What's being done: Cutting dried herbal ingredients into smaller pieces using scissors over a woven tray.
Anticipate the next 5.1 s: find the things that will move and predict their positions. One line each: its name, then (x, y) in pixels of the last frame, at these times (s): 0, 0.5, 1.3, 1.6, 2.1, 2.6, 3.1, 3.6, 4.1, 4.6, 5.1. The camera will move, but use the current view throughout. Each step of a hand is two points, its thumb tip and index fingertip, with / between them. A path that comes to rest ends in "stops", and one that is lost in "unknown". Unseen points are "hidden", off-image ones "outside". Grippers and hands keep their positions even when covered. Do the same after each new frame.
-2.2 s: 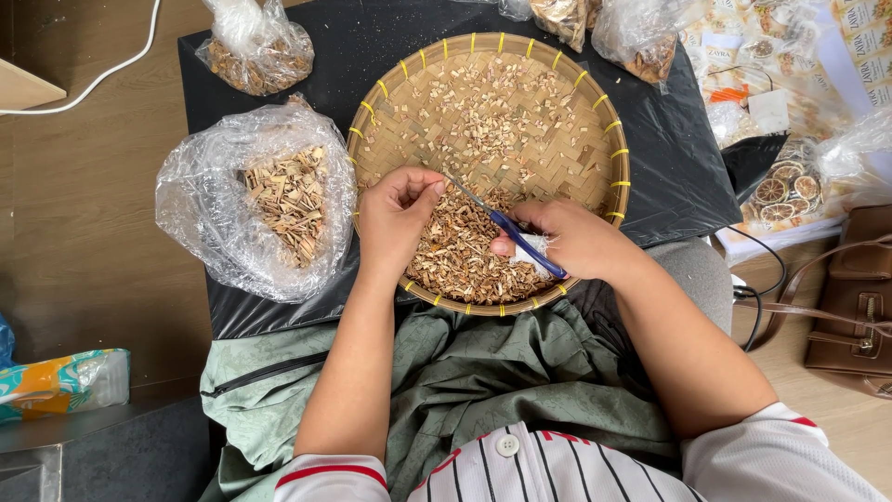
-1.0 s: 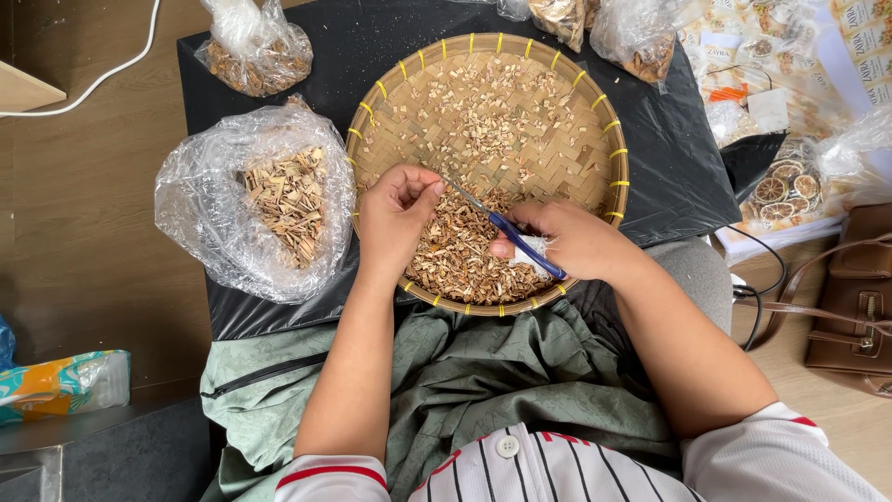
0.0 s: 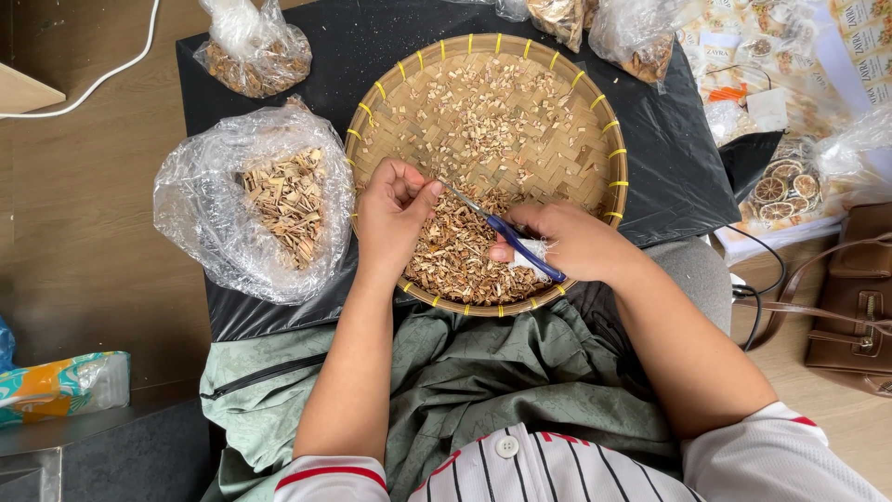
blue-handled scissors: (499, 224) (498, 216) (504, 208) (509, 200) (511, 191) (508, 193) (512, 193) (499, 208) stops
small dried herb slice: hidden hidden hidden hidden hidden (283, 196) (441, 177) stops
left hand: (433, 188)/(418, 185) (429, 188)/(423, 182) (429, 188)/(434, 161) (341, 191)/(346, 169) (302, 236)/(302, 220) (279, 202)/(280, 195) (438, 188)/(431, 178) (439, 179)/(435, 164) (433, 179)/(433, 167) stops
right hand: (493, 251)/(507, 242) (493, 240)/(507, 236) (499, 234)/(505, 215) (497, 239)/(516, 183) (506, 230)/(517, 176) (505, 231)/(516, 178) (500, 238)/(512, 179) (495, 242)/(506, 193) (498, 237)/(508, 204) (495, 248)/(510, 201) (496, 245)/(509, 211)

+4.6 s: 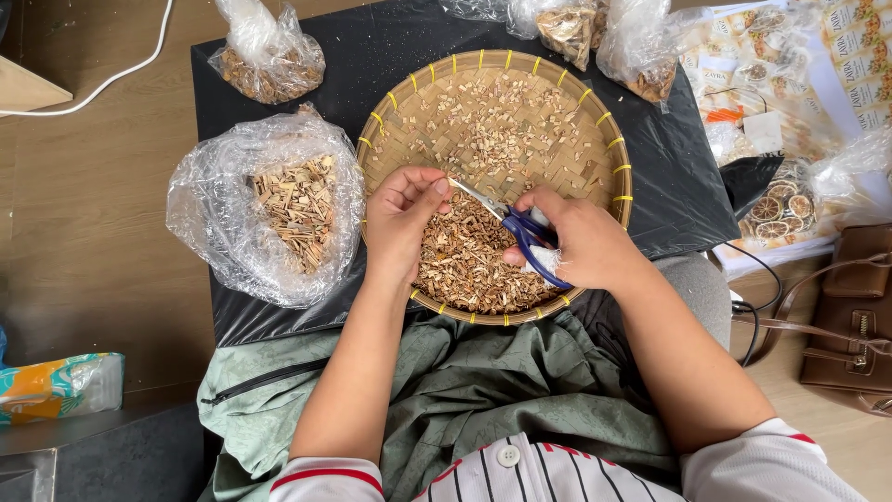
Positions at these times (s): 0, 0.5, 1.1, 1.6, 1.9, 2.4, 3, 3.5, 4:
left hand: (443, 186)/(441, 175) (447, 189)/(445, 180) (448, 188)/(445, 180) (455, 192)/(451, 186) (454, 192)/(450, 186) (436, 182)/(435, 177) (447, 189)/(446, 184) (451, 194)/(450, 188) (452, 194)/(451, 191)
right hand: (506, 255)/(521, 210) (507, 252)/(519, 219) (507, 250)/(521, 223) (505, 253)/(519, 225) (504, 250)/(518, 231) (500, 263)/(515, 223) (495, 260)/(511, 222) (495, 255)/(513, 236) (492, 258)/(512, 237)

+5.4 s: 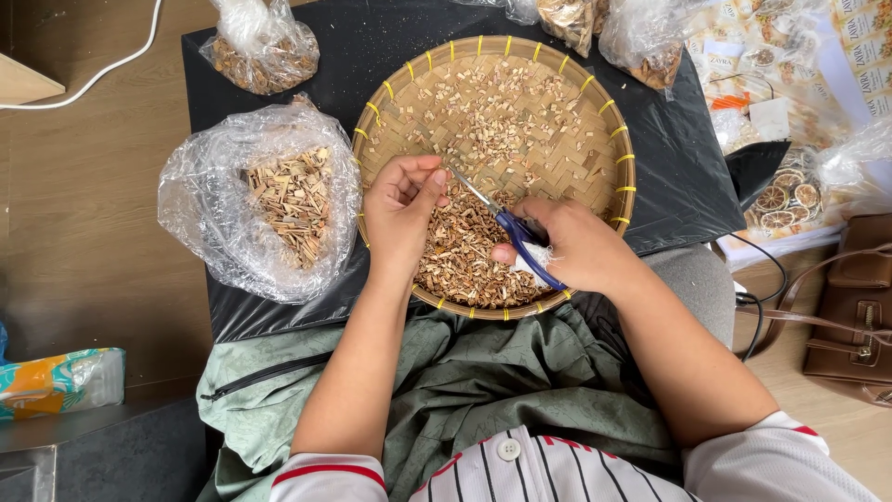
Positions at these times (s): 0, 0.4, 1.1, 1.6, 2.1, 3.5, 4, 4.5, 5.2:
small dried herb slice: (443, 165) (448, 172) (448, 169) (450, 171) (453, 176) stops
left hand: (443, 173)/(439, 159) (444, 175)/(435, 171) (440, 174)/(443, 172) (448, 178)/(447, 176) (444, 186)/(448, 186) (446, 188)/(448, 191) stops
right hand: (495, 248)/(512, 229) (492, 253)/(509, 235) (495, 244)/(509, 237) (494, 245)/(511, 241) (496, 244)/(517, 245) stops

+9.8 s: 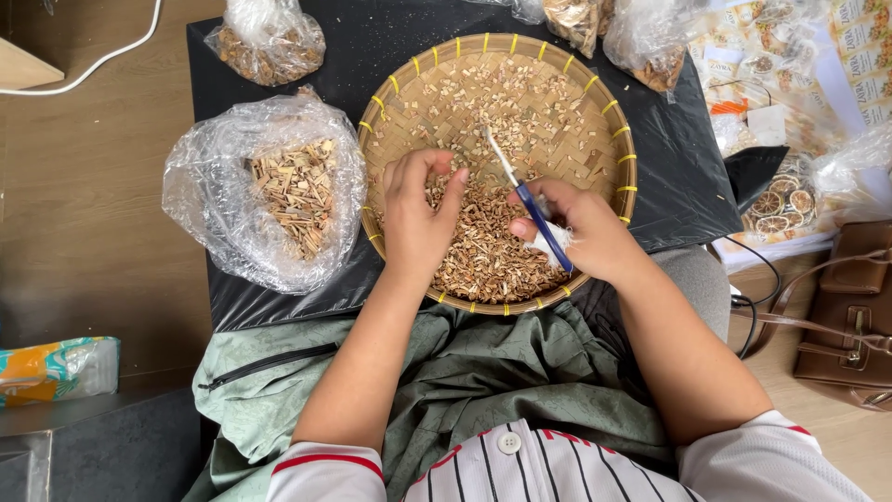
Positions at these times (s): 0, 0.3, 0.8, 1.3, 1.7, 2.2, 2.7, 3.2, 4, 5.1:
blue-handled scissors: (524, 192) (542, 179) (540, 174) (536, 178) (535, 179) (530, 181) (532, 182) (521, 201) (513, 211) (511, 212)
small dried herb slice: hidden hidden hidden hidden (270, 189) (269, 181) (400, 179) (451, 173) (452, 178) (464, 177)
left hand: (459, 172)/(450, 158) (455, 196)/(463, 177) (292, 240)/(292, 226) (292, 230)/(293, 227) (267, 210)/(265, 189) (262, 190)/(266, 183) (401, 190)/(387, 158) (446, 184)/(450, 170) (451, 183)/(443, 177) (454, 185)/(459, 182)
right hand: (510, 224)/(517, 201) (525, 213)/(553, 150) (534, 210)/(553, 156) (527, 217)/(550, 162) (527, 217)/(551, 162) (526, 210)/(544, 164) (520, 219)/(542, 163) (508, 247)/(520, 181) (511, 246)/(512, 216) (505, 232)/(514, 243)

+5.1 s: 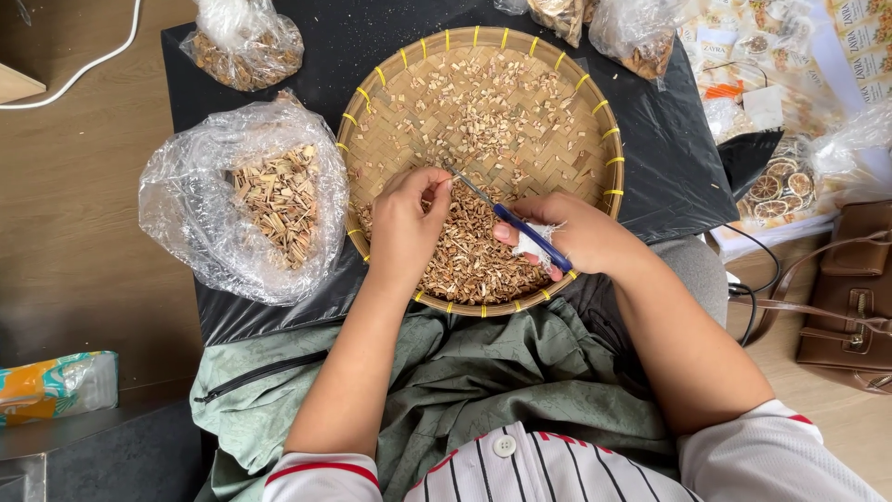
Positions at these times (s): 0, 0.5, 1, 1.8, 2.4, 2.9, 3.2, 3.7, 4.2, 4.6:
left hand: (444, 186)/(449, 182) (440, 184)/(442, 184) (443, 178)/(445, 179) (443, 182)/(440, 180) (438, 177)/(435, 181) (445, 179)/(440, 184) (444, 183)/(440, 189) (427, 183)/(438, 164) (408, 193)/(414, 172) (272, 249)/(283, 243)

